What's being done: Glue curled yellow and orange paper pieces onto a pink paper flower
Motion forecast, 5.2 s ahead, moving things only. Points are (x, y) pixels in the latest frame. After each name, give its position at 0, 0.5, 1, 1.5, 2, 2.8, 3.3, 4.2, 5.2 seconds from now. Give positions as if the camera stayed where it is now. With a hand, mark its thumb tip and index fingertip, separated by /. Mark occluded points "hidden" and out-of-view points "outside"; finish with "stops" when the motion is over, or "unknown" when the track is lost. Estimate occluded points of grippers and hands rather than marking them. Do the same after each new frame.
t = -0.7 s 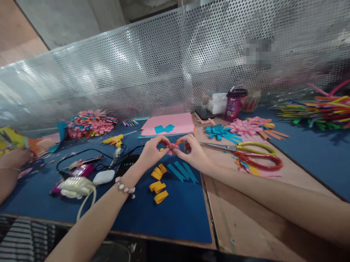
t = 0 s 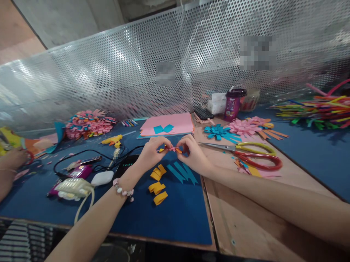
orange paper piece: (178, 150) (178, 151) (177, 147) (177, 141) stops
left hand: (170, 148)/(171, 149) (169, 148)/(171, 150) (171, 148)/(170, 146) (172, 148)/(169, 139) stops
right hand: (181, 152)/(178, 149) (181, 153)/(178, 150) (178, 151)/(178, 144) (175, 149)/(178, 148) (175, 147)/(178, 148) (175, 147)/(177, 147) (176, 146)/(179, 148) (177, 146)/(180, 149) (181, 141)/(179, 143)

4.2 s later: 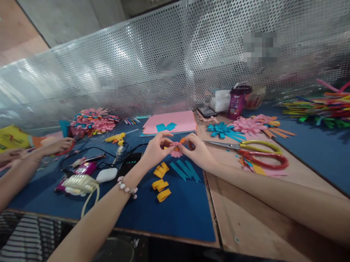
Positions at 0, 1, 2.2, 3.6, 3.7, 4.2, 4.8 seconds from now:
small pink paper flower: (176, 150) (176, 149) (176, 150) (175, 146) (175, 146) (164, 132) (178, 145)
orange paper piece: (182, 141) (182, 141) (184, 141) (183, 149) (183, 149) (168, 128) (186, 144)
left hand: (176, 146)/(173, 137) (176, 146)/(173, 135) (177, 146)/(173, 138) (170, 144)/(174, 142) (170, 144)/(174, 142) (162, 133)/(162, 129) (152, 145)/(161, 133)
right hand: (180, 144)/(184, 147) (184, 139)/(183, 141) (179, 144)/(181, 148) (186, 136)/(189, 140) (186, 137)/(187, 141) (193, 134)/(192, 136) (193, 135)/(193, 137)

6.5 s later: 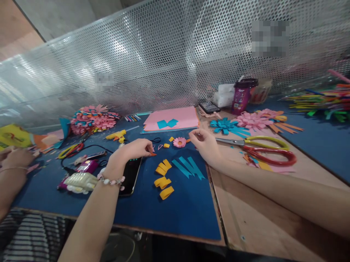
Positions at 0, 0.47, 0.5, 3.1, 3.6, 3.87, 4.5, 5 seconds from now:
orange paper piece: (153, 154) (157, 152) (157, 152) hidden (154, 110) (137, 109) (153, 120) (150, 119)
yellow hot glue gun: (118, 135) (118, 135) (118, 135) (128, 113) (173, 99) (178, 98) (166, 109) (171, 122)
left hand: (152, 155)/(152, 154) (154, 151)/(154, 152) (154, 151)/(154, 151) (127, 117)/(126, 116) (156, 115)/(156, 114) (142, 114)/(141, 113) (155, 123)/(155, 122) (153, 121)/(153, 119)
right hand: (190, 134)/(190, 137) (192, 134)/(190, 136) (192, 135)/(190, 136) (195, 135)/(207, 138) (158, 105)/(153, 112) (163, 106)/(160, 109) (161, 123)/(163, 121) (168, 136)/(167, 135)

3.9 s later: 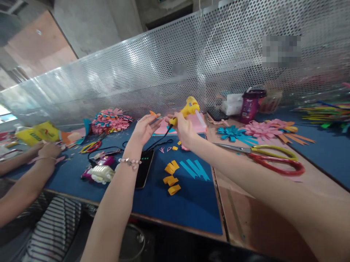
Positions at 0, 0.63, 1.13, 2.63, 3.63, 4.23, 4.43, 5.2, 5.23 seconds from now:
orange paper piece: (153, 114) (167, 125) (164, 124) (165, 126) (162, 126) stops
yellow hot glue gun: (189, 107) (181, 116) (185, 127) (182, 131) (183, 136) stops
left hand: (157, 119)/(155, 118) (166, 127)/(166, 126) (165, 125)/(164, 123) (165, 125)/(166, 124) (163, 124)/(160, 119) stops
right hand: (175, 113)/(172, 115) (173, 127)/(174, 126) (178, 139)/(177, 138) (175, 143)/(173, 141) (175, 141)/(173, 146) (175, 142)/(174, 151) (174, 142)/(175, 151) stops

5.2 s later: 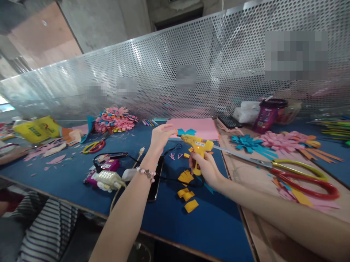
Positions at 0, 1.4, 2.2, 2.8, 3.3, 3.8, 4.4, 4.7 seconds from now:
small pink paper flower: hidden hidden (200, 154) (200, 154) (200, 154) (201, 154) (209, 151) (211, 152)
orange paper piece: hidden hidden (210, 154) (210, 154) (210, 154) (210, 152) (211, 141) (212, 142)
orange paper piece: (174, 131) (173, 130) (141, 115) (173, 124) (200, 137) (219, 143) (218, 146) (220, 148)
yellow hot glue gun: (199, 146) (197, 146) (163, 139) (145, 136) stops
left hand: (177, 131)/(174, 126) (176, 131)/(173, 126) (139, 115)/(138, 114) (172, 126)/(173, 124) (197, 138)/(198, 139) (203, 150)/(200, 151) (207, 150)/(203, 148) (208, 151)/(204, 149)

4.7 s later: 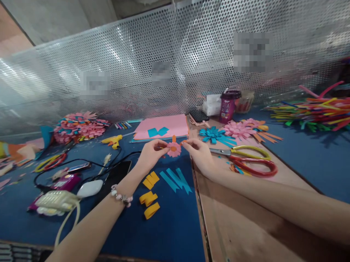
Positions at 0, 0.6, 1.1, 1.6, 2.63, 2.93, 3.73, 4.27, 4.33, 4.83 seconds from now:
orange paper piece: (182, 143) (182, 144) (181, 143) (182, 144) (184, 145) (184, 146) (178, 139) stops

